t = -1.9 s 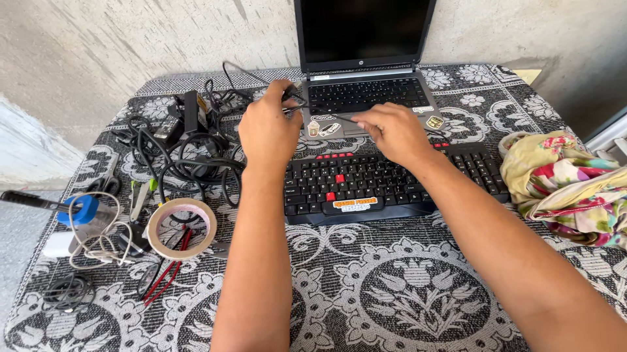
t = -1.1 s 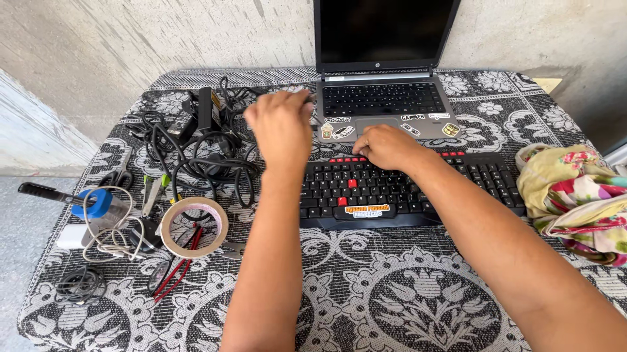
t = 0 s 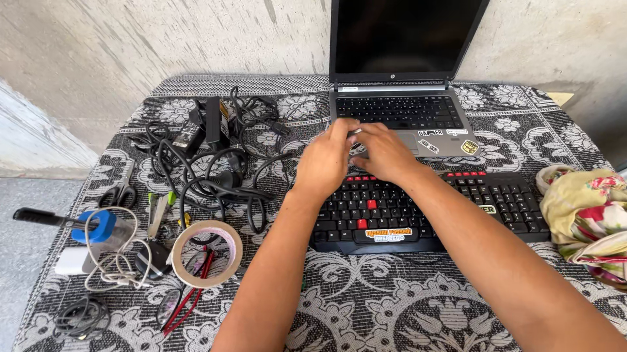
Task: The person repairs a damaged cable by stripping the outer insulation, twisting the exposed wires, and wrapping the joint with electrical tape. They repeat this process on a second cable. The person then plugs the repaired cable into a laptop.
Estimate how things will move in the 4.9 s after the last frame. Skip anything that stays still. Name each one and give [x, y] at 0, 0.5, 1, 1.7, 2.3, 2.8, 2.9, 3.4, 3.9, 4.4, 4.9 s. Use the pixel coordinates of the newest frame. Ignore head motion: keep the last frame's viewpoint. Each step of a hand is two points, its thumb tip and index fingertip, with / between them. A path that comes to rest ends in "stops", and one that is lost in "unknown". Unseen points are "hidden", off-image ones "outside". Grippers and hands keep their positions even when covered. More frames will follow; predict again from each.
open gray HP laptop: [393, 87] [391, 85] [391, 85] [400, 81] [411, 80] [414, 76] stops
thin black keyboard USB cable: [351, 135] [326, 143] [321, 139] [343, 132] [378, 134] [389, 128] [387, 123] [382, 134] [380, 132] [389, 133] [390, 141]
left hand: [350, 139]/[349, 127] [326, 146]/[319, 137] [331, 138]/[330, 137] [355, 133]/[357, 128] [381, 132]/[382, 131] [390, 131]/[391, 127] [384, 124]/[393, 126] [382, 138]/[387, 127] [375, 134]/[384, 126] [393, 140]/[389, 135] [391, 147]/[390, 137]
right hand: [355, 163]/[354, 143] [355, 162]/[347, 139] [355, 164]/[343, 130] [384, 148]/[374, 116] [406, 136]/[400, 118] [409, 134]/[408, 112] [410, 133]/[408, 113] [409, 131]/[408, 113] [408, 132]/[409, 112] [410, 132]/[409, 112] [414, 132]/[409, 113]

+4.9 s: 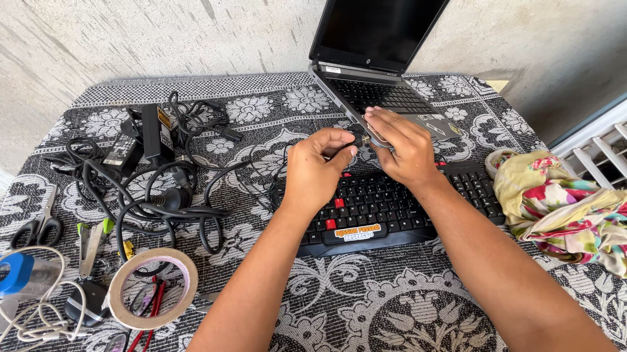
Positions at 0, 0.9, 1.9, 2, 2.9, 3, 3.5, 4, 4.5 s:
open gray HP laptop: [367, 74] [366, 76] [361, 80] [360, 80] [358, 83] [356, 83] [352, 86] stops
thin black keyboard USB cable: [351, 145] [292, 156] [288, 155] [287, 156] [320, 152] [315, 153] [302, 155] [298, 160] [299, 163]
left hand: [353, 152]/[351, 141] [357, 153]/[360, 140] [348, 144]/[341, 142] [347, 144]/[341, 142] [329, 151]/[325, 145] [325, 151]/[320, 147] [304, 155]/[298, 152] [287, 163]/[286, 158] [295, 169]/[289, 164]
right hand: [373, 133]/[367, 115] [371, 137]/[365, 116] [371, 143]/[354, 124] [366, 143]/[352, 125] [359, 153]/[340, 131] [352, 156]/[337, 131] [336, 154]/[320, 132] [335, 174]/[314, 146] [364, 143]/[365, 117]

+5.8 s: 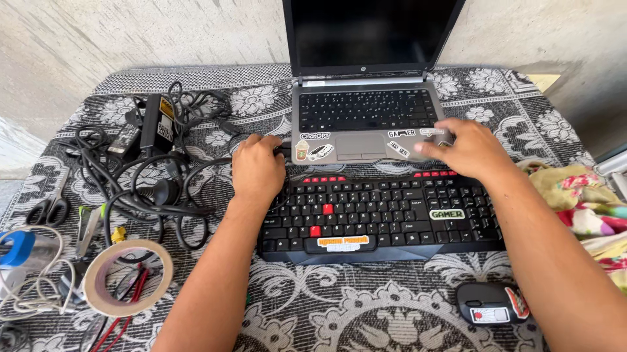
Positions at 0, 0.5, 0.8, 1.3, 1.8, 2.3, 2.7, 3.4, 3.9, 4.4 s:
open gray HP laptop: [363, 81] [362, 79] [361, 81] [362, 82] [361, 82] [363, 85] [365, 83] [368, 81] [371, 103] [371, 103]
thin black keyboard USB cable: [284, 154] [284, 170] stops
left hand: [278, 155]/[277, 144] [292, 77]/[285, 71] [288, 69]/[289, 69] [290, 66]/[291, 78] [292, 70]/[292, 74] [298, 81]/[292, 72] [299, 97]/[294, 87] [301, 112]/[298, 94] [337, 208]/[323, 182] [347, 273]/[323, 213]
right hand: [418, 150]/[439, 126] [434, 76]/[443, 61] [437, 61]/[429, 67] [434, 59]/[428, 73] [430, 65]/[427, 74] [427, 79]/[430, 80] [431, 99]/[433, 93] [435, 101]/[443, 91] [374, 168]/[378, 137] [352, 244]/[356, 194]

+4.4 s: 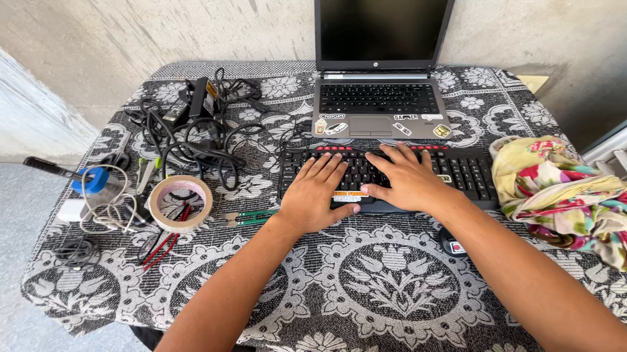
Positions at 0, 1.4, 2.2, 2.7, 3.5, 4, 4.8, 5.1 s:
thin black keyboard USB cable: [294, 135] [307, 143] [331, 136] [357, 102] [325, 104] [289, 84] [276, 98] [333, 114]
left hand: [359, 209]/[342, 163] [284, 155]/[283, 141] [283, 141]/[277, 135] [335, 120]/[333, 114] [298, 120]/[297, 127] [240, 62]/[240, 67] [279, 93]/[271, 90] [323, 98]/[305, 84]
right hand: [364, 193]/[369, 157] [364, 157]/[357, 155] [388, 96]/[385, 101] [384, 95]/[384, 88] [360, 90]/[364, 102] [358, 95]/[334, 106] [370, 106]/[373, 51] [361, 131]/[322, 83]

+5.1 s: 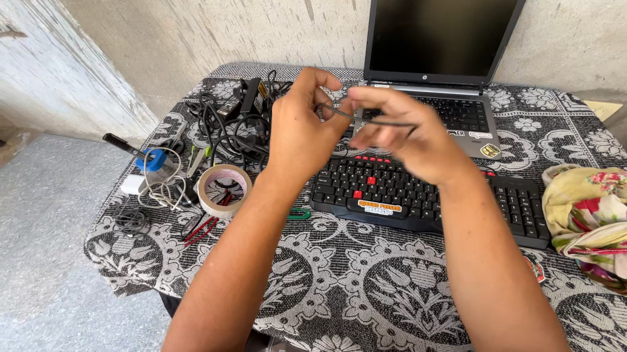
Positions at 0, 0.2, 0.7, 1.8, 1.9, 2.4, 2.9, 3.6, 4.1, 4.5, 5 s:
thin black keyboard USB cable: [361, 119] [352, 108] [351, 106] [350, 76] [353, 70] [385, 78] [346, 70] [305, 103] [357, 119] [350, 134] [332, 128]
left hand: [352, 103]/[336, 88] [341, 116]/[329, 104] [291, 108]/[291, 134] [343, 127]/[339, 103] [333, 129]/[336, 119] [295, 139]/[301, 124] [347, 168]/[321, 107] [179, 110]/[200, 112] [355, 149]/[346, 129] [346, 132]/[358, 138] [297, 113]/[300, 108]
right hand: [384, 137]/[352, 88] [412, 91]/[381, 101] [423, 93]/[416, 101] [416, 79]/[389, 92] [427, 72]/[401, 87] [484, 60]/[458, 74] [407, 82]/[384, 86] [394, 113]/[393, 110] [383, 93]/[363, 121] [357, 122]/[349, 107] [345, 140]/[340, 121]

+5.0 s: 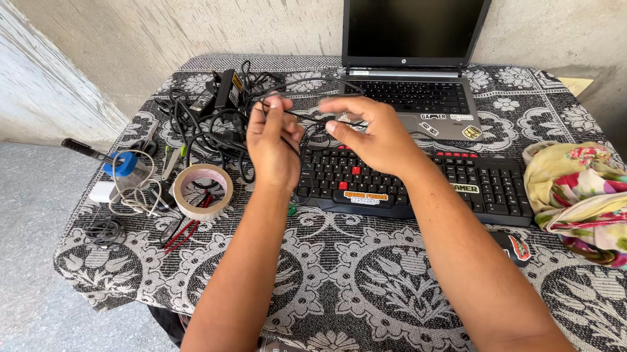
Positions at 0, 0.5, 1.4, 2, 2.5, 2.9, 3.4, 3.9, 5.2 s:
thin black keyboard USB cable: [312, 116] [273, 153] [279, 124] [293, 112] [300, 98] [293, 148] [297, 148] [300, 154] [300, 154]
roll of beige masking tape: [203, 192] [203, 192] [203, 192] [203, 192] [203, 192] [203, 192] [203, 192] [204, 187] [241, 193]
left hand: [273, 102]/[276, 98] [242, 96]/[240, 96] [244, 97]/[233, 98] [203, 102]/[226, 115] [215, 120]/[226, 127] [290, 193]/[275, 163] [259, 192]/[256, 169] [166, 200]/[155, 172] [216, 193]/[212, 191]
right hand: [326, 129]/[319, 109] [333, 149]/[333, 155] [307, 131]/[300, 140] [333, 106]/[327, 108] [369, 94]/[360, 100] [318, 136]/[315, 140] [307, 155]/[312, 127] [266, 190]/[261, 172] [240, 231]/[245, 188]

